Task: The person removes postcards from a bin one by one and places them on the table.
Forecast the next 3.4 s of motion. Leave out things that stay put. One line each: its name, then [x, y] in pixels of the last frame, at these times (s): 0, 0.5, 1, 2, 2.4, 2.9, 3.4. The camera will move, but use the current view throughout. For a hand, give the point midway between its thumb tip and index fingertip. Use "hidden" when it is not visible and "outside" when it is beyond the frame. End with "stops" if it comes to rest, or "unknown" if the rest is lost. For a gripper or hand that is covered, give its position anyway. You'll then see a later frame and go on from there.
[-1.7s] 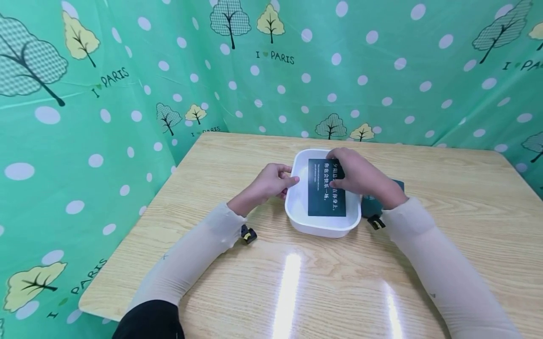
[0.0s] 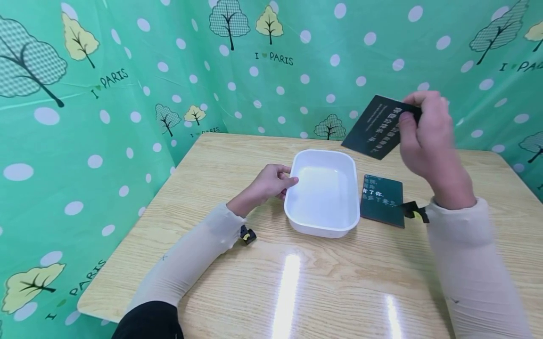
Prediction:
dark green postcard with white text: [381, 127] [409, 133] [402, 158] [383, 190] [383, 196] stops
right hand: [407, 105] [437, 104] [418, 124] [389, 167] [387, 174] [384, 179] [382, 183]

